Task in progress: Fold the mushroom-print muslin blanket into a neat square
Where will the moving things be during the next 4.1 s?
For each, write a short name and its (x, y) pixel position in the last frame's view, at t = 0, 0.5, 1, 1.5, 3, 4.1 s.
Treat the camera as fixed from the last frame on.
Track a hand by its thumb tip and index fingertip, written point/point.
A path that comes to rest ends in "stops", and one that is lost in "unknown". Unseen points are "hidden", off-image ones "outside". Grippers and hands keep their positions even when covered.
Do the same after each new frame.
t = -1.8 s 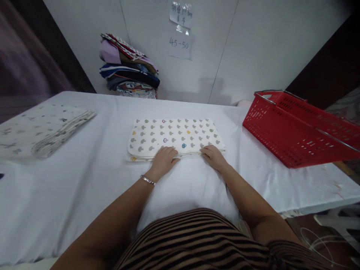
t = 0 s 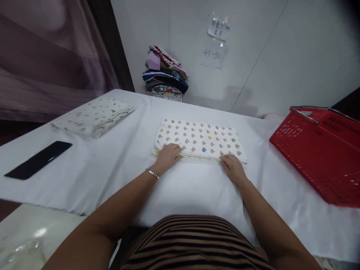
left hand: (181, 156)/(182, 152) (171, 152)/(175, 148) (165, 150)/(174, 148) (161, 151)/(169, 148) (169, 154)/(168, 157) (166, 151)/(167, 155)
right hand: (222, 162)/(219, 159) (222, 162)/(219, 159) (222, 162)/(219, 159) (222, 162)/(219, 160) (184, 156)/(182, 158) (172, 161)/(168, 149)

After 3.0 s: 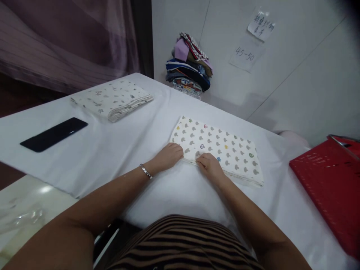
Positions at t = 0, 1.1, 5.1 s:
white mushroom-print muslin blanket: (215, 149) (215, 149) (209, 132)
right hand: (198, 161)/(195, 163) (183, 163)/(181, 150) (251, 158)/(249, 157)

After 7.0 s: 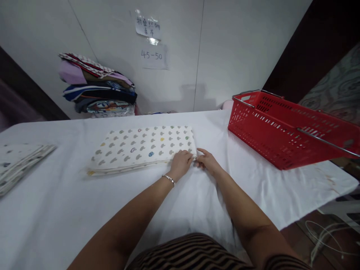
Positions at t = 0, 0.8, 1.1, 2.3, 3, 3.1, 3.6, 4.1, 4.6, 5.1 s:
left hand: (193, 157)/(194, 159) (189, 161)/(192, 158) (189, 159)/(191, 158) (192, 158)/(190, 158) (192, 157)/(193, 157) (193, 157)/(193, 158) (193, 159)/(194, 159) (178, 162)/(180, 162) (136, 169)/(140, 165) (122, 174)/(133, 166)
right hand: (196, 158)/(197, 149) (195, 155)/(196, 150) (197, 153)/(195, 150) (198, 159)/(197, 147) (196, 158)/(197, 150) (196, 158)/(197, 150) (195, 155)/(199, 147) (196, 157)/(199, 147) (196, 157)/(199, 147) (200, 155)/(203, 145)

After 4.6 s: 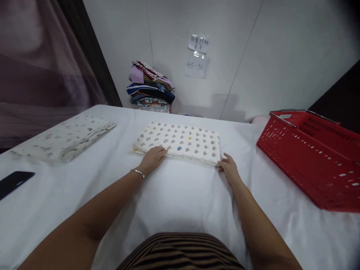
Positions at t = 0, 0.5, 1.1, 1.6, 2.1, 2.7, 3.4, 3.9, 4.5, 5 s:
left hand: (165, 156)/(168, 154) (155, 156)/(163, 153) (176, 160)/(177, 159) (184, 161)/(185, 161) (184, 159)/(185, 162) (184, 161)/(185, 162) (184, 159)/(184, 162) (184, 161)/(184, 162) (183, 160)/(185, 161) (187, 162)/(188, 165)
right hand: (219, 161)/(223, 153) (223, 161)/(227, 152) (219, 160)/(217, 154) (196, 160)/(192, 161) stops

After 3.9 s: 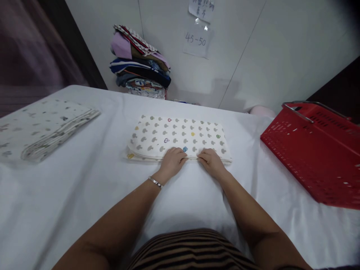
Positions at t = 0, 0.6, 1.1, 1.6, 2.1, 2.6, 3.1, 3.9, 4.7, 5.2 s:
left hand: (187, 158)/(186, 159) (186, 156)/(188, 158) (190, 159)/(190, 162) (189, 158)/(191, 161) (190, 158)/(191, 160) (185, 159)/(186, 158) (176, 159)/(181, 157) (174, 156)/(179, 153) (174, 159)/(179, 160) (173, 160)/(175, 161)
right hand: (198, 158)/(196, 159) (199, 156)/(197, 159) (199, 156)/(197, 159) (199, 156)/(197, 159) (197, 159)/(196, 158) (198, 158)/(197, 159) (198, 158)/(196, 159) (192, 159)/(190, 156) (193, 159)/(190, 157) (183, 159)/(181, 160)

